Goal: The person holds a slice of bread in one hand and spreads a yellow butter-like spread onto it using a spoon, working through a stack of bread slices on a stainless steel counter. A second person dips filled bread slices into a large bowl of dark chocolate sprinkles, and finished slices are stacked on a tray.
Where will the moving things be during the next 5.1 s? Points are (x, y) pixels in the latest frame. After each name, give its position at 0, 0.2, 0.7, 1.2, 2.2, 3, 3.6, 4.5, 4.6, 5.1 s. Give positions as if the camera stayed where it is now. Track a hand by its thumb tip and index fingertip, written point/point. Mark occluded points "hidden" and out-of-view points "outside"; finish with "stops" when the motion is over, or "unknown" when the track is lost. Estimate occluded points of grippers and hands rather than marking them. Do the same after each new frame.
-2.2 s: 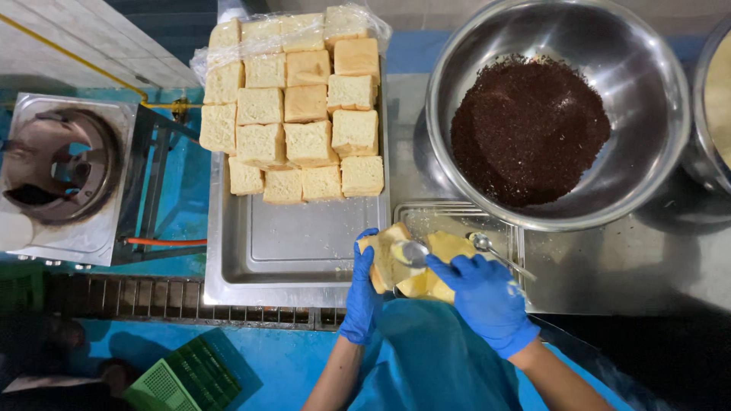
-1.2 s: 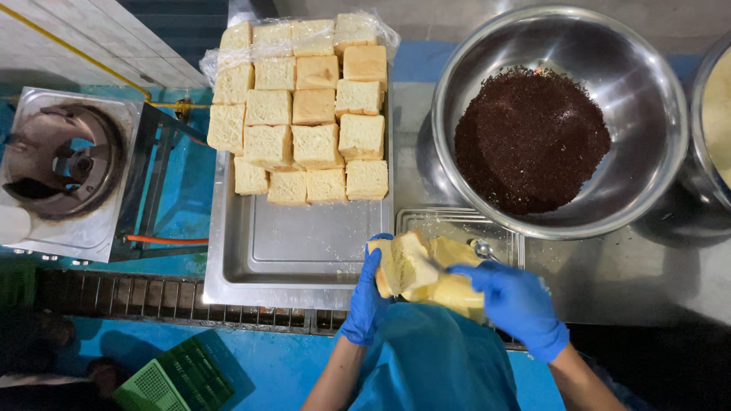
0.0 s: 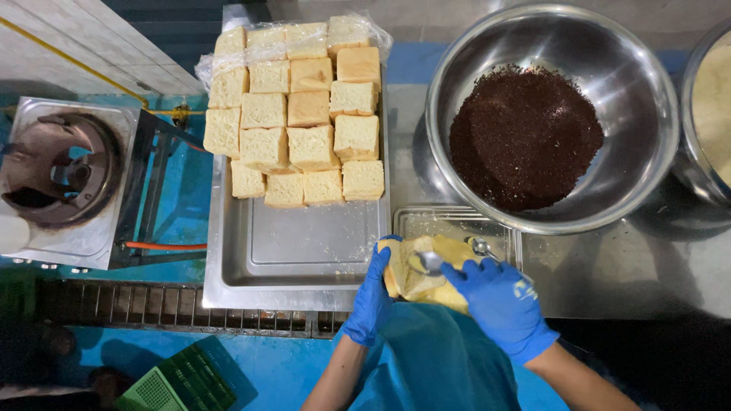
thick split bread slice: (408, 267) (415, 272) (409, 259) (414, 256) (636, 258) (528, 187) stops
thick split bread slice: (362, 180) (362, 180) (362, 180) (362, 180) (362, 180) (362, 180) (369, 173) (405, 245) (414, 244) (383, 255)
metal spreading spoon: (441, 267) (442, 293) (422, 267) (418, 292) (496, 309) (480, 282) (470, 265) (437, 225) (443, 228) (432, 228)
left hand: (383, 254)/(398, 243) (386, 255)/(401, 245) (379, 251)/(395, 234) (378, 243)/(393, 228) (497, 211)/(517, 203) (588, 214)/(570, 179) (385, 191)/(358, 163) (417, 281)/(385, 220) (421, 282)/(397, 222) (388, 253)/(369, 220)
right hand: (472, 293)/(446, 265) (467, 305)/(448, 283) (456, 293)/(428, 271) (457, 308)/(431, 285) (531, 294)/(519, 259) (603, 226)/(584, 209) (485, 287)/(478, 273) (440, 247)/(437, 223) (548, 215)/(518, 193) (555, 210)/(528, 189)

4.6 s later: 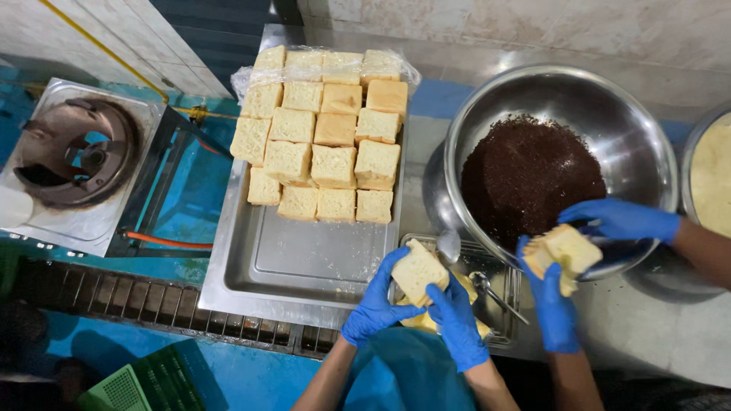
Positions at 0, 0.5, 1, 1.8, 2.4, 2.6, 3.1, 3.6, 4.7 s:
thick split bread slice: (419, 272) (388, 280) (404, 290) (368, 281) (368, 280) (367, 275) (382, 272) (390, 276) (366, 276)
metal spreading spoon: (448, 260) (435, 259) (433, 260) (473, 285) (466, 294) (452, 293) (397, 309) (398, 291) (474, 282)
left hand: (424, 310)/(406, 249) (394, 277)/(378, 243) (396, 290)/(392, 256) (355, 280)/(359, 258) (351, 275)/(357, 256) (343, 272)/(353, 254) (350, 263)/(370, 248) (351, 266)/(370, 250) (331, 269)/(349, 253)
right hand: (550, 260)/(523, 236) (555, 257)/(531, 233) (444, 276)/(445, 252) (571, 237)/(546, 219) (558, 237)/(535, 218) (554, 239)/(532, 217) (569, 226)/(526, 215) (579, 225)/(542, 210) (559, 238)/(537, 218)

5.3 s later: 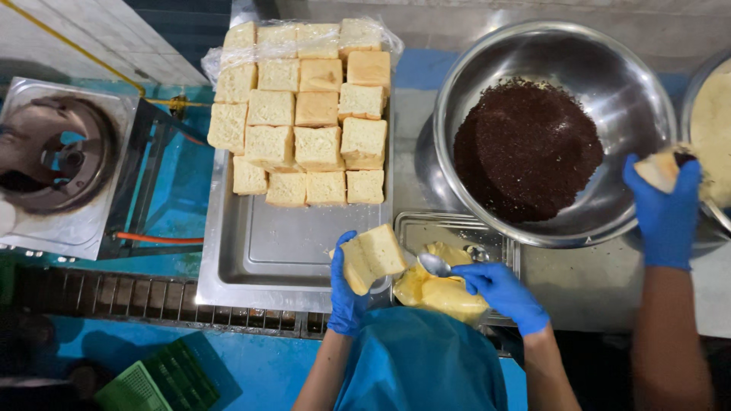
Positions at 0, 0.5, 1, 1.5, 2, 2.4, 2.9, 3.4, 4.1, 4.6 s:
thick split bread slice: (371, 258) (392, 266) (379, 261) (383, 262) (394, 271) (407, 276) (408, 272) (413, 265) (411, 267) (417, 271)
metal spreading spoon: (447, 271) (420, 296) (481, 265) (460, 277) (425, 290) (434, 298) (429, 282) (413, 282) (424, 284) (440, 305)
left hand: (337, 251)/(352, 234) (362, 251)/(376, 238) (350, 247)/(366, 235) (354, 248)/(368, 236) (365, 251)/(381, 241) (380, 255)/(397, 246) (374, 252)/(396, 243) (373, 248)/(397, 236) (375, 250)/(395, 238) (385, 254)/(404, 242)
right hand: (471, 274)/(453, 263) (450, 304)/(424, 288) (498, 275)/(487, 267) (480, 278)/(465, 273) (457, 303)/(426, 285) (465, 308)/(438, 292) (465, 309)/(436, 289) (447, 304)/(425, 286) (453, 312)/(432, 292) (473, 319)/(446, 294)

